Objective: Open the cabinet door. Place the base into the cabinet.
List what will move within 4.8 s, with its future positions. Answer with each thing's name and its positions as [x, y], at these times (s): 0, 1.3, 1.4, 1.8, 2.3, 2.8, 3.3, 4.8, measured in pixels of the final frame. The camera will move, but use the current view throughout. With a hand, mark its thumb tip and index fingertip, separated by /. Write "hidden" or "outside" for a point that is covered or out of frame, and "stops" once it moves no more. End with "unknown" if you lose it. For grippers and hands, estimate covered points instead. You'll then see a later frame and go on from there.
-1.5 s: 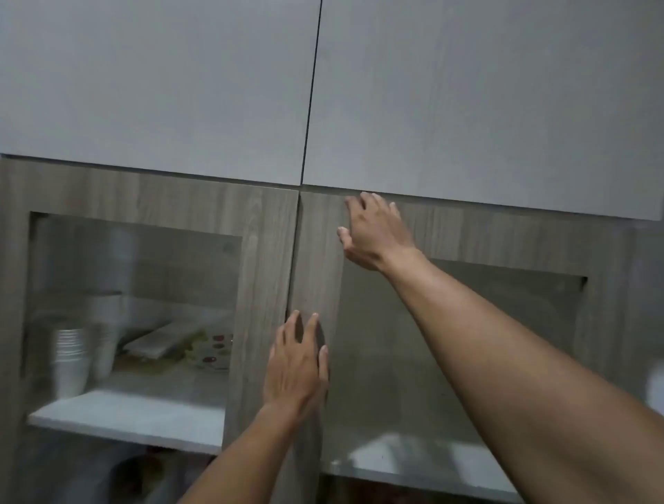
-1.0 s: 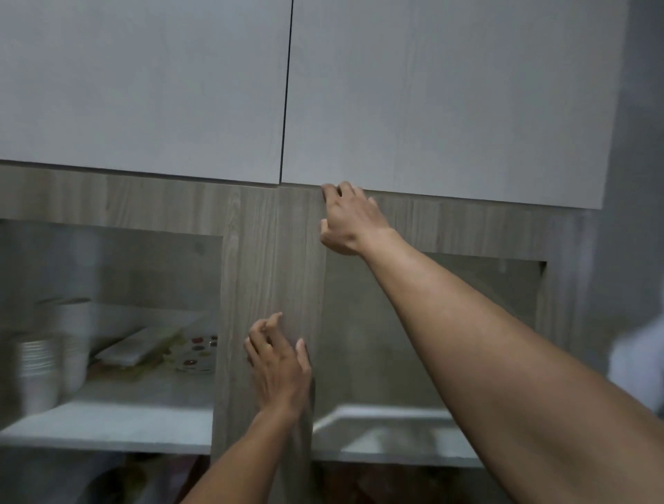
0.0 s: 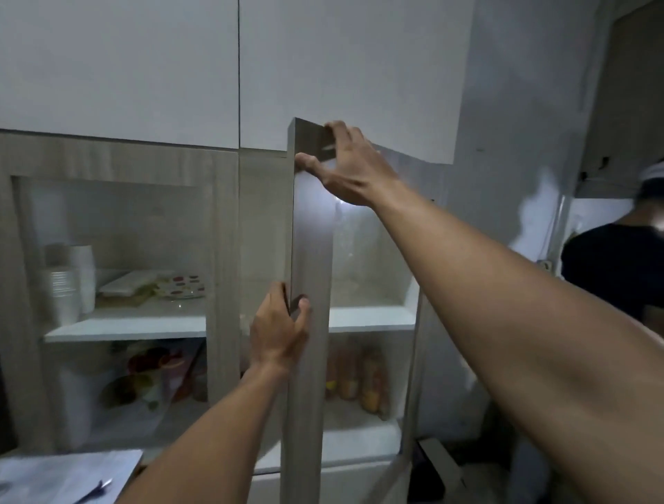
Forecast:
wood-framed glass cabinet door: [363, 338] [554, 398] [560, 397] [572, 394] [582, 382] [576, 380] stops
left hand: [301, 300]/[292, 301] outside outside outside outside [574, 320]/[535, 282] [320, 330]/[298, 299] outside
right hand: [297, 153]/[326, 130] outside outside outside outside [651, 250]/[632, 207] [367, 291]/[364, 261] outside

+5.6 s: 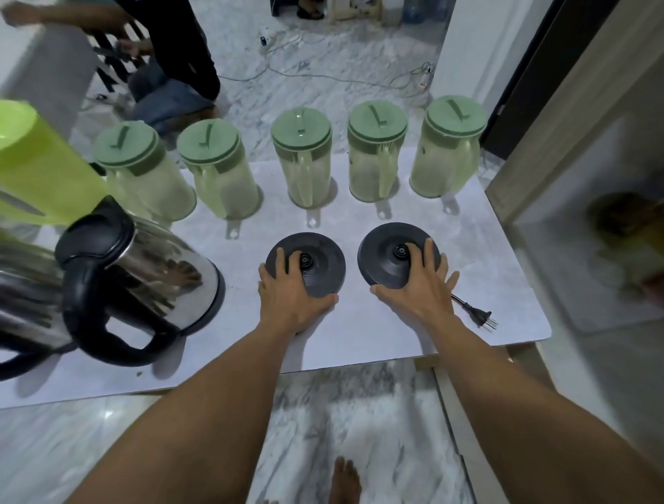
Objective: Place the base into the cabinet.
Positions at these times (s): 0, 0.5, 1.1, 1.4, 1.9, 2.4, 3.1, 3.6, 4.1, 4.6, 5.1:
round black kettle base: [306, 266] [305, 263] [301, 266] [303, 268] [310, 260] [325, 224] hidden hidden hidden hidden hidden
round black kettle base: [398, 256] [396, 250] [393, 263] [399, 257] [422, 258] [513, 285] hidden hidden hidden hidden hidden
left hand: [336, 297]/[296, 252] [334, 296]/[297, 253] [330, 301]/[295, 256] [332, 302]/[295, 258] [339, 299]/[307, 256] [343, 305]/[318, 217] unknown
right hand: [373, 288]/[408, 246] [376, 287]/[405, 242] [370, 298]/[402, 252] [376, 292]/[414, 241] [394, 291]/[433, 246] [440, 332]/[531, 280] unknown

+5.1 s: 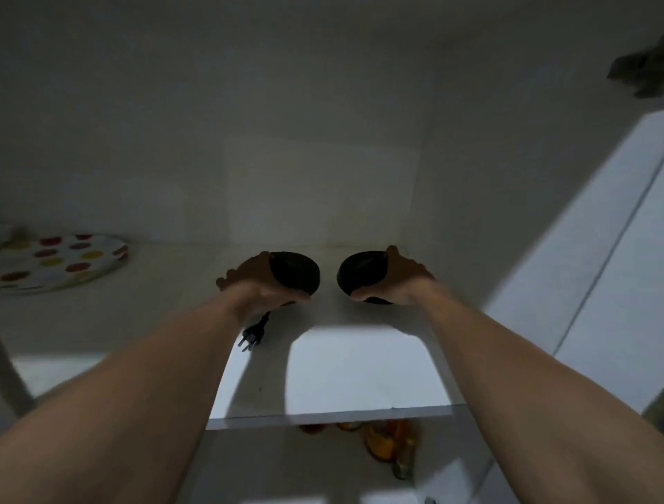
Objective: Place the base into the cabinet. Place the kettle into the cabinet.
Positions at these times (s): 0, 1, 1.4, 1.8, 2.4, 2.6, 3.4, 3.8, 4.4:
round black kettle base: [287, 275] [306, 257] [300, 260] stops
round black kettle base: [370, 275] [364, 261] stops
left hand: [317, 299]/[281, 266] [336, 268]/[294, 250] [320, 243]/[294, 230] [316, 248]/[289, 217] [77, 298]/[43, 236] unknown
right hand: [350, 296]/[385, 255] [350, 271]/[364, 256] [362, 247]/[387, 228] [388, 251]/[416, 216] [232, 247]/[305, 158] outside/[85, 149] unknown

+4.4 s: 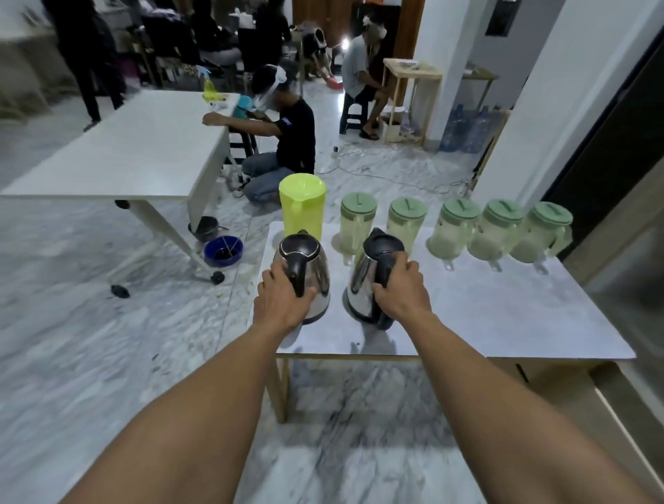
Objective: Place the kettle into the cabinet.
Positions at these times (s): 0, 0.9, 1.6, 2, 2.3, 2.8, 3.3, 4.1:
steel kettle with silver-trimmed lid: [302, 275] [305, 277] [341, 223] [370, 213] [432, 204] outside outside hidden
steel kettle with black lid: [373, 276] [377, 280] [442, 252] [509, 255] [572, 260] outside outside hidden
left hand: [315, 289]/[286, 270] [305, 285]/[303, 291] [343, 217]/[339, 228] [399, 213]/[392, 224] [451, 204]/[440, 217] [632, 193]/[613, 205] outside unknown
right hand: [374, 283]/[394, 262] [379, 291]/[383, 300] [450, 248]/[455, 260] [512, 247]/[512, 262] [594, 257]/[593, 277] outside unknown

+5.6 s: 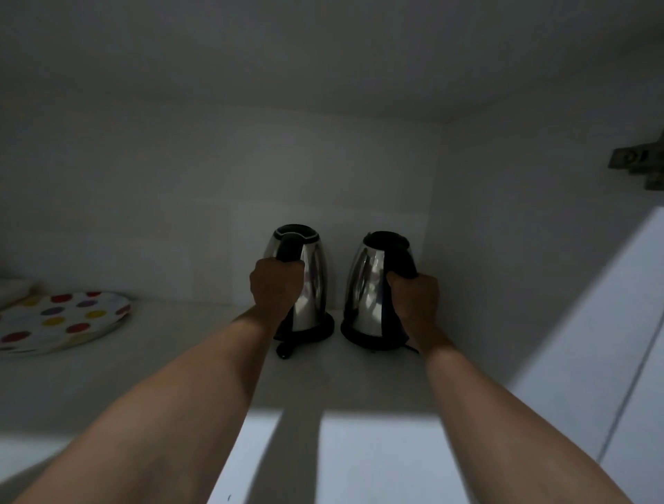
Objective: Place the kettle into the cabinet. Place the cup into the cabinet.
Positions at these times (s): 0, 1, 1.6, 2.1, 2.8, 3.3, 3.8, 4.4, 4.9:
steel kettle with silver-trimmed lid: [296, 283] [306, 277] [304, 276] [303, 278] [311, 279] [307, 284] [307, 284] [307, 284] hidden
left hand: [295, 264]/[288, 273] [309, 253]/[300, 262] [310, 253]/[304, 262] [306, 255]/[298, 263] [339, 248]/[326, 267] [327, 242]/[292, 251] [256, 279]/[240, 249] outside unknown
right hand: [387, 271]/[391, 287] [384, 272]/[389, 283] [385, 272]/[391, 284] [384, 269]/[389, 280] [398, 273]/[402, 281] [394, 261]/[428, 249] [335, 285]/[362, 247] [118, 333]/[185, 281] unknown

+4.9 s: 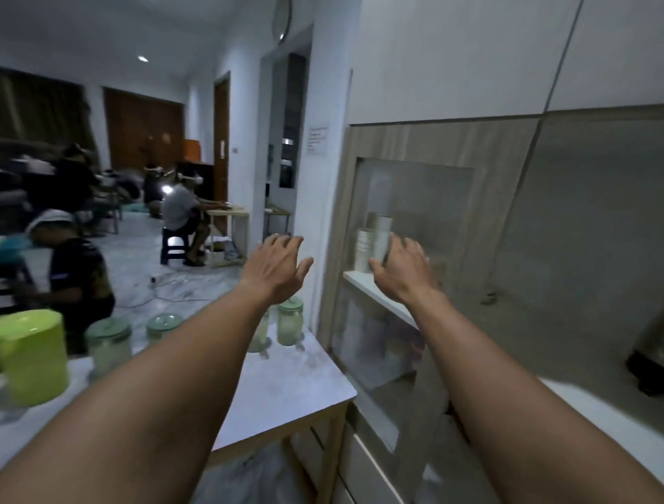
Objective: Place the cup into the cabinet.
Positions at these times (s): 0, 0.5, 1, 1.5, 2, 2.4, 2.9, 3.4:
lime-yellow plastic pitcher: [31, 355] [31, 355] [31, 355] [16, 335] [24, 342] [3, 344] [8, 303] [91, 269]
translucent jug with green lid: [110, 345] [110, 345] [110, 345] [100, 337] [109, 345] [96, 347] [110, 316] [203, 286]
left hand: [310, 256]/[299, 239] [129, 273]/[116, 256] [23, 308]/[5, 292] [24, 340]/outside [14, 350]/[13, 358] outside [4, 288]/outside [90, 244]/[73, 259]
right hand: [374, 259]/[393, 238] [199, 270]/[222, 250] [88, 302]/[112, 284] [74, 345]/[100, 323] [85, 352]/[95, 354] [83, 346]/[88, 350] [94, 306]/[97, 312] [187, 269]/[187, 277]

